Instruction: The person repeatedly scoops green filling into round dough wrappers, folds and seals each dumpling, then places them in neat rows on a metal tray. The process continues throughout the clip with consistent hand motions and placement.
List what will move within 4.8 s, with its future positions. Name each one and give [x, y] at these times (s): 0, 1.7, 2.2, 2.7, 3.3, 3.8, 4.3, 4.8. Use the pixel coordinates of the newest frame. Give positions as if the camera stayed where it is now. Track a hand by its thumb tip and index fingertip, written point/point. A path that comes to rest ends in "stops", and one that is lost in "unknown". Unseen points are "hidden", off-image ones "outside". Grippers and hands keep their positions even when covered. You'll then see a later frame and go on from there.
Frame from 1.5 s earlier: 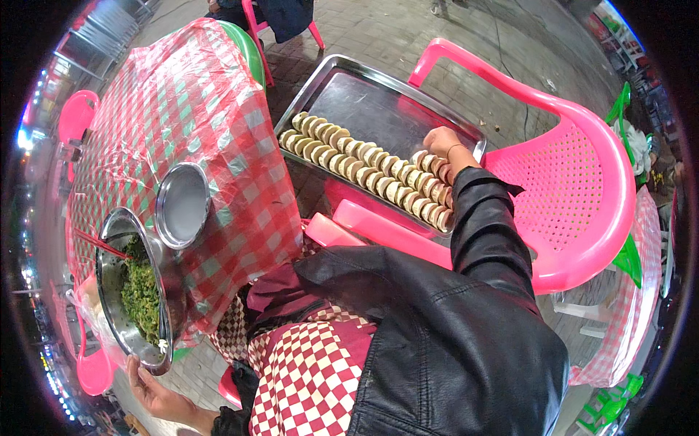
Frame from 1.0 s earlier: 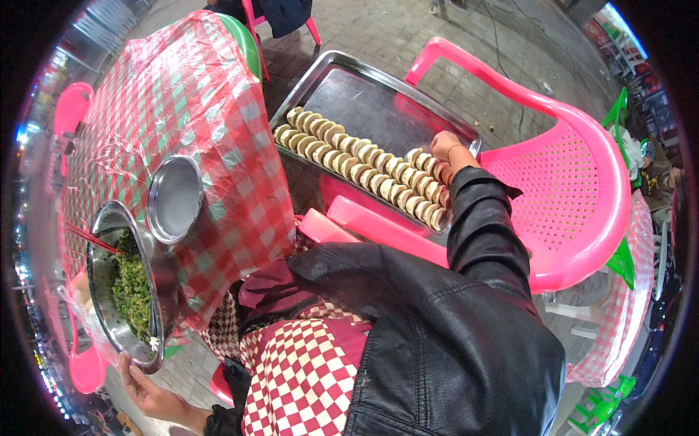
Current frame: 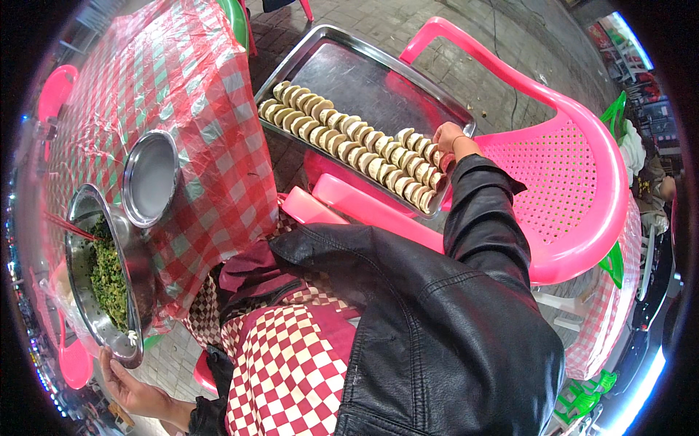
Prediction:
right hand: [441, 148]/[433, 144] [428, 134]/[420, 128] [425, 139]/[415, 132] [425, 139]/[417, 132] [416, 130]/[408, 126] [417, 129]/[408, 127] [317, 75]/[306, 70] [160, 323]/[143, 324]

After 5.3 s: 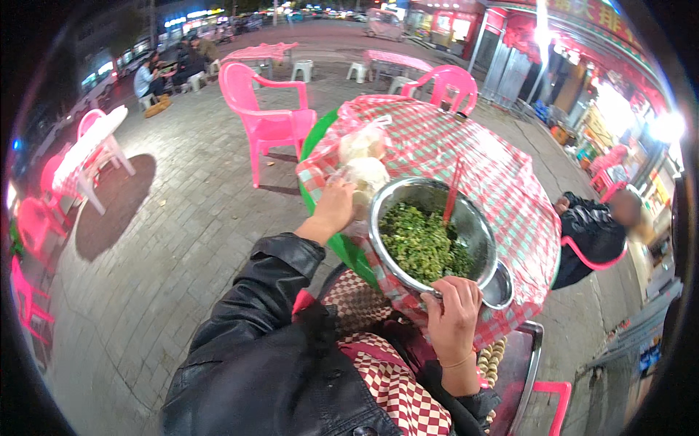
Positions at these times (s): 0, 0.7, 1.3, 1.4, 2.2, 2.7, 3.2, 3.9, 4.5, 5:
metal spoon with black handle and white tip: [451, 284] [455, 279] [465, 281] [454, 289] [466, 292] [466, 292] [466, 292] [466, 292] [466, 292] [483, 277]
round dough wrapper: hidden hidden hidden [353, 190] [427, 258] [446, 287] [433, 275] [437, 286] [399, 252] [383, 254]
left hand: [359, 206]/[356, 187] [350, 195]/[355, 190] [354, 200]/[354, 193] [354, 200]/[351, 192] [429, 249]/[443, 241] [433, 253]/[465, 264] [413, 243]/[451, 248] [419, 248]/[457, 260] [371, 223]/[414, 222] [359, 220]/[393, 230]
right hand: [428, 297]/[437, 288] [456, 285]/[462, 278] [453, 280]/[461, 273] [442, 290]/[447, 282] [476, 300]/[487, 299] [446, 315]/[468, 281] [419, 323]/[441, 284] [462, 308]/[473, 280] [439, 312]/[466, 288] [485, 271]/[489, 269]

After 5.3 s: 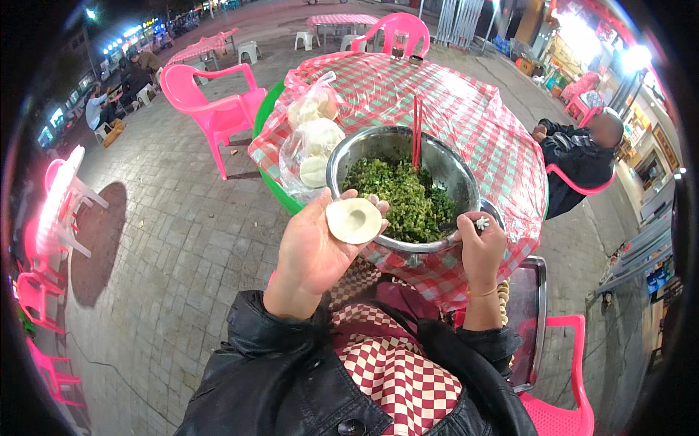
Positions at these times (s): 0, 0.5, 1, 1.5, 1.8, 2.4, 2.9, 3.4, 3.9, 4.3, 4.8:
metal spoon with black handle and white tip: [450, 226] [453, 222] [449, 225] [457, 225] [454, 225] [461, 221] [483, 216] [466, 217] [459, 226] stops
round dough wrapper: [354, 220] [347, 209] [409, 201] [384, 198] [376, 200] [410, 205] [392, 202] [372, 200] [371, 201] [400, 215] [396, 216]
left hand: [323, 191]/[356, 193] [320, 183]/[356, 181] [380, 174]/[415, 176] [355, 173]/[388, 174] [343, 177]/[379, 173] [382, 180]/[417, 182] [362, 179]/[399, 178] [341, 180]/[373, 176] [339, 180]/[375, 173] [371, 188]/[406, 187] [369, 188]/[406, 187]
right hand: [462, 215]/[459, 218] [472, 214]/[466, 216] [446, 242]/[453, 236] [460, 219]/[463, 218] [473, 217]/[468, 220] [461, 235]/[472, 228] [467, 233]/[477, 227] [465, 220]/[470, 215] [476, 218]/[471, 221] [460, 238]/[469, 228] [452, 232]/[457, 221]

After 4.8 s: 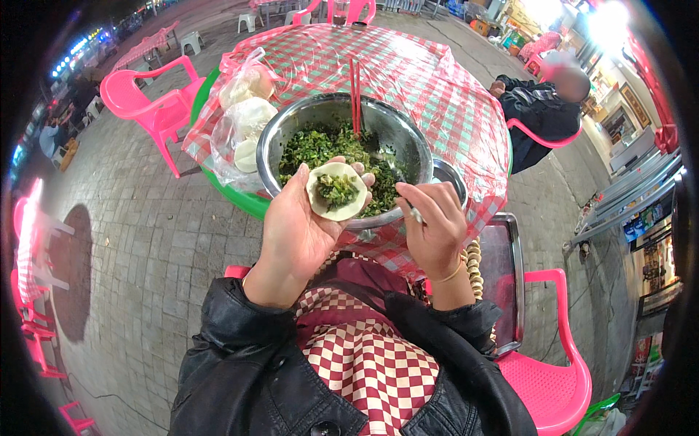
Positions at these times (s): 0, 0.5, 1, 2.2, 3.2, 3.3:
metal spoon with black handle and white tip: [405, 195] [405, 191] [390, 203] [385, 192] stops
round dough wrapper: [336, 191] [313, 192] [340, 187] [351, 214] [357, 223] [355, 221]
left hand: [302, 165]/[344, 157] [279, 171]/[317, 160] [308, 163]/[345, 157] [344, 198]/[372, 191] [361, 233]/[365, 202] [358, 231]/[362, 200]
right hand: [402, 200]/[406, 187] [428, 183]/[424, 184] [399, 219]/[409, 211] [373, 226]/[372, 218] [366, 227]/[373, 210] [368, 226]/[376, 208]

